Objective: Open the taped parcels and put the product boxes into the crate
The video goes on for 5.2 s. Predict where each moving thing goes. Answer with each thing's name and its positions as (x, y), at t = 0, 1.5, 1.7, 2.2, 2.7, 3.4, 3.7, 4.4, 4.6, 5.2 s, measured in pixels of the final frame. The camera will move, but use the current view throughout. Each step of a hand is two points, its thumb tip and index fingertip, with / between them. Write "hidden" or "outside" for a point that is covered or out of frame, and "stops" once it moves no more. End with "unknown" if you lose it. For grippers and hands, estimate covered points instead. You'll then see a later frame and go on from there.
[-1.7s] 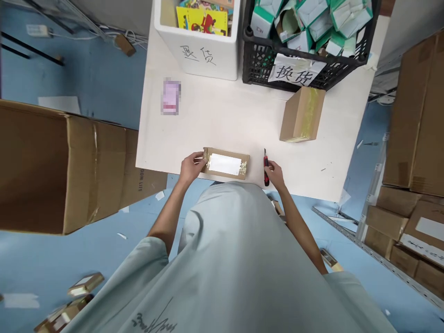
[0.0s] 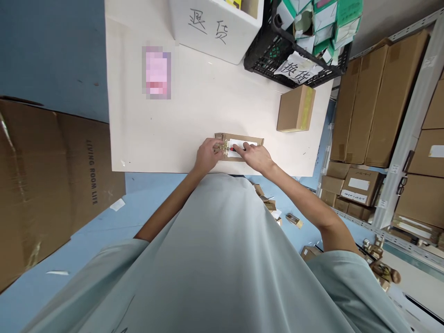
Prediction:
red and black utility knife: (239, 149) (262, 154) (264, 154) (263, 153) (260, 154) (261, 160) (248, 160) (225, 152) (229, 155) (239, 162)
left hand: (221, 151)/(224, 144) (260, 151)/(258, 143) (259, 159)/(260, 141) (253, 157)/(259, 137) (258, 151)/(261, 140) (258, 149)/(261, 140) (230, 132)/(228, 127) (223, 137)/(225, 135) stops
right hand: (247, 153)/(235, 146) (268, 156)/(262, 154) (269, 155)/(263, 154) (268, 157)/(265, 149) (266, 157)/(265, 150) (268, 164)/(265, 163) (254, 163)/(250, 157) (228, 158)/(229, 150) unknown

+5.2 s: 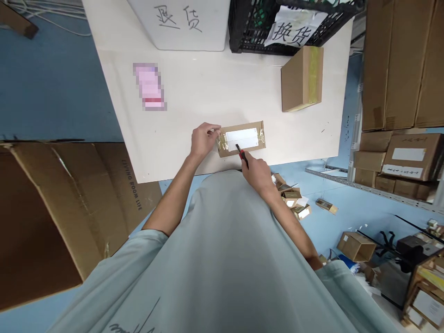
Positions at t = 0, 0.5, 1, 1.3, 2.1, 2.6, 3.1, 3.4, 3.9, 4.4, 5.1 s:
small taped cardboard parcel with white label: (241, 139) (242, 138) (239, 135) (241, 137) (242, 140) (243, 142) (242, 137) (241, 136) (243, 138) (244, 138) (247, 132)
red and black utility knife: (243, 155) (273, 139) stops
left hand: (218, 132)/(221, 129) (240, 141)/(244, 128) (245, 130)/(245, 123) (249, 129)/(245, 127) (238, 147)/(235, 140) (222, 151)/(228, 150) (223, 143)/(220, 140) (219, 129)/(226, 124) (224, 126)/(227, 122) (234, 147)/(237, 130) (259, 141)/(268, 114)
right hand: (244, 161)/(243, 155) (276, 144)/(275, 136) (271, 140)/(269, 134) (257, 146)/(254, 134) (258, 148)/(253, 145) (261, 149)/(258, 149) (266, 154)/(258, 151) (263, 154)/(257, 150) (267, 154)/(258, 149) (261, 140)/(266, 133) (276, 139)/(270, 138)

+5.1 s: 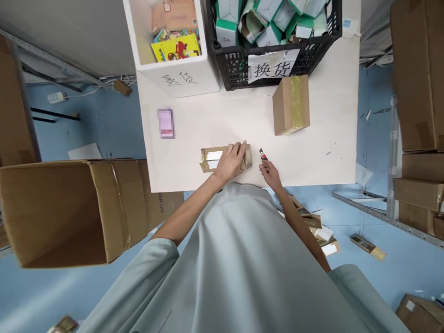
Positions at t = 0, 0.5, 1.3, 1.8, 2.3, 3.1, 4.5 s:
small taped cardboard parcel with white label: (225, 158) (238, 150) (213, 160) (227, 163) (217, 162) (217, 160) (221, 159)
red and black utility knife: (264, 159) (264, 159) (264, 159) (263, 157) (250, 157) (229, 158) (253, 158)
left hand: (240, 166)/(247, 141) (235, 167)/(219, 138) (193, 167)/(188, 155) (206, 165)/(205, 156) (199, 160)/(202, 156) (205, 158)/(206, 151) (205, 157)/(206, 151)
right hand: (259, 164)/(260, 161) (258, 156)/(255, 154) (232, 155)/(237, 153) (248, 158)/(252, 156) unknown

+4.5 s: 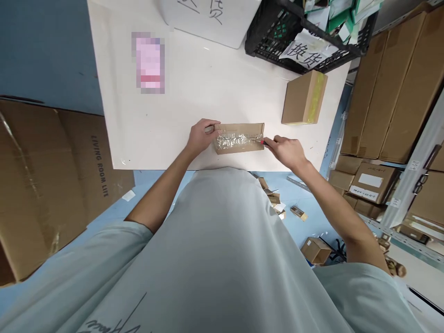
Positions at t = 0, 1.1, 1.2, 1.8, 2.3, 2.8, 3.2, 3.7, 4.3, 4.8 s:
red and black utility knife: (268, 142) (274, 137) (274, 139) (271, 148) (273, 146) (272, 146) (271, 149) (253, 159) (226, 151) (224, 146)
left hand: (220, 132)/(220, 125) (222, 131)/(220, 124) (222, 131)/(220, 124) (259, 136)/(257, 128) (262, 134)/(255, 126) (261, 133)/(256, 126) (263, 133)/(259, 127) (231, 132)/(227, 129) (228, 131)/(226, 128) (227, 129)/(226, 127)
right hand: (268, 145)/(267, 142) (277, 138)/(272, 136) (276, 140)/(271, 137) (269, 149)/(262, 143) (273, 152)/(267, 141) (270, 150)/(266, 140) (273, 158)/(268, 148) (256, 165)/(254, 152) (228, 155)/(228, 143) (226, 152)/(229, 140)

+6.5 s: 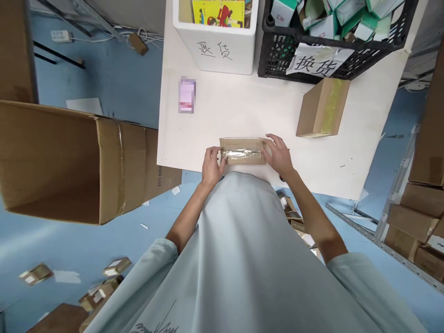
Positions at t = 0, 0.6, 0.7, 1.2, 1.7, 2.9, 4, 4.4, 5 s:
left hand: (225, 156)/(224, 148) (226, 160)/(231, 157) (226, 160)/(231, 157) (227, 159)/(230, 156) (230, 157)/(231, 152) (232, 158)/(235, 162) (256, 168)/(259, 169) (248, 168)/(247, 166) (223, 156)/(225, 158)
right hand: (267, 149)/(263, 142) (263, 145)/(259, 144) (264, 144)/(260, 144) (259, 143)/(257, 141) (255, 147)/(253, 139) (259, 132)/(258, 132) (262, 131)/(262, 133) (265, 136)/(267, 129) (255, 165)/(256, 163)

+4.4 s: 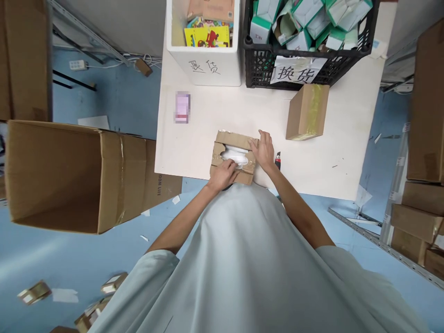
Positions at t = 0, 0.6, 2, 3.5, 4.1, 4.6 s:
clear plastic air cushion: (237, 156) (234, 156) (237, 157) (239, 116) stops
left hand: (239, 171)/(238, 169) (214, 160)/(217, 162) (232, 159)/(237, 158) (228, 168)/(234, 165) (221, 161)/(229, 151) (223, 160)/(228, 152)
right hand: (253, 140)/(256, 133) (245, 168)/(246, 166) (244, 162)/(242, 159) (244, 166)/(241, 160) (247, 174)/(247, 148) (246, 173)/(247, 147)

